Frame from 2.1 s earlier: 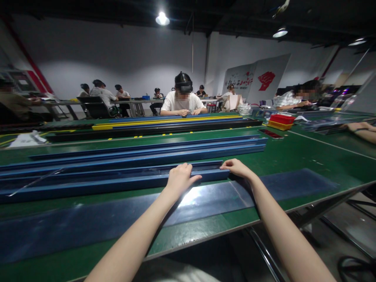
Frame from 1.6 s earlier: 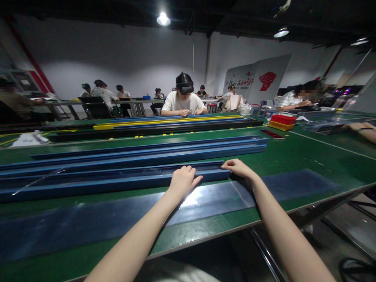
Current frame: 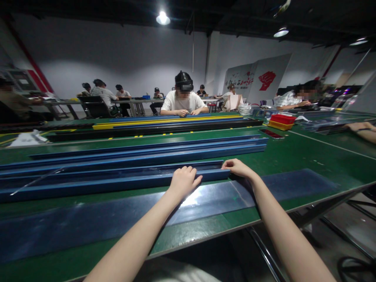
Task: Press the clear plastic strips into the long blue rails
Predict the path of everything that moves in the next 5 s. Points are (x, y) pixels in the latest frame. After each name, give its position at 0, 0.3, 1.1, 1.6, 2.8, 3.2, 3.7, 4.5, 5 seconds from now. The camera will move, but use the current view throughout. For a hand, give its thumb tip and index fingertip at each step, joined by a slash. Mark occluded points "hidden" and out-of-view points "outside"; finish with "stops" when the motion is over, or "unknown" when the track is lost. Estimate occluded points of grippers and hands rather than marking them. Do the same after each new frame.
long blue rail: (114, 183) (114, 182) (113, 182) (114, 182) (104, 182) (111, 181) stops
clear plastic strip: (114, 175) (114, 175) (114, 175) (114, 175) (104, 176) (110, 175) stops
left hand: (201, 176)/(194, 177) (201, 176)/(194, 177) (201, 176)/(194, 177) (200, 177)/(194, 177) (180, 181)/(175, 177) (186, 180)/(181, 175) stops
right hand: (223, 170)/(223, 171) (224, 170)/(223, 171) (223, 169)/(223, 171) (221, 167)/(223, 169) (196, 177)/(197, 177) (206, 175)/(207, 174) (192, 174)/(200, 172) (192, 173)/(199, 173) (192, 173)/(195, 170)

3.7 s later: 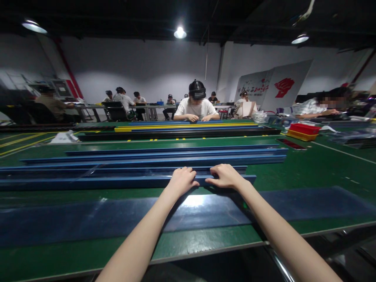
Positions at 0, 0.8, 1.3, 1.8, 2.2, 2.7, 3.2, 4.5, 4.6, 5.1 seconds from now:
right hand: (206, 181)/(214, 179) (206, 180)/(213, 180) (206, 180)/(208, 177) (206, 180)/(207, 175) (206, 179)/(207, 175) (206, 180)/(207, 176) (206, 181)/(205, 172) (206, 181)/(212, 180) (206, 180)/(212, 180) (213, 178)/(218, 179)

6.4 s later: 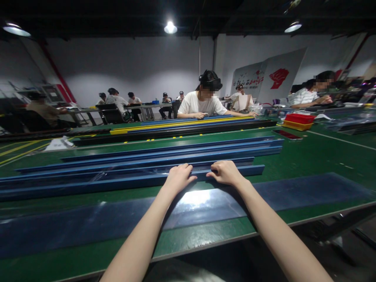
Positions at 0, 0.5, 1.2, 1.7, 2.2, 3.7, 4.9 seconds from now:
long blue rail: (140, 179) (149, 178) (148, 178) (148, 179) (151, 178) stops
clear plastic strip: (140, 173) (149, 172) (147, 172) (148, 173) (151, 172) stops
right hand: (207, 174)/(214, 175) (215, 172)/(221, 173) (214, 172)/(220, 174) (211, 173)/(216, 173) (216, 172)/(221, 172) (211, 175)/(210, 172) (211, 175)/(209, 172)

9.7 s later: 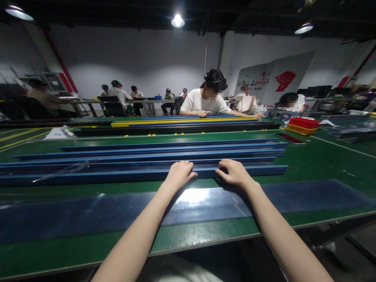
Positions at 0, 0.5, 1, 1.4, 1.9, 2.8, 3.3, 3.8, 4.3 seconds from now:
long blue rail: (160, 173) (160, 173) (163, 173) (167, 173) stops
clear plastic strip: (160, 168) (160, 168) (164, 167) (166, 167) stops
right hand: (216, 170)/(219, 172) (208, 171)/(214, 172) (213, 170)/(219, 172) (216, 170)/(222, 171) (214, 171)/(218, 172) (214, 171)/(220, 173) (211, 173)/(212, 172) (211, 173)/(211, 171) (211, 173)/(210, 170)

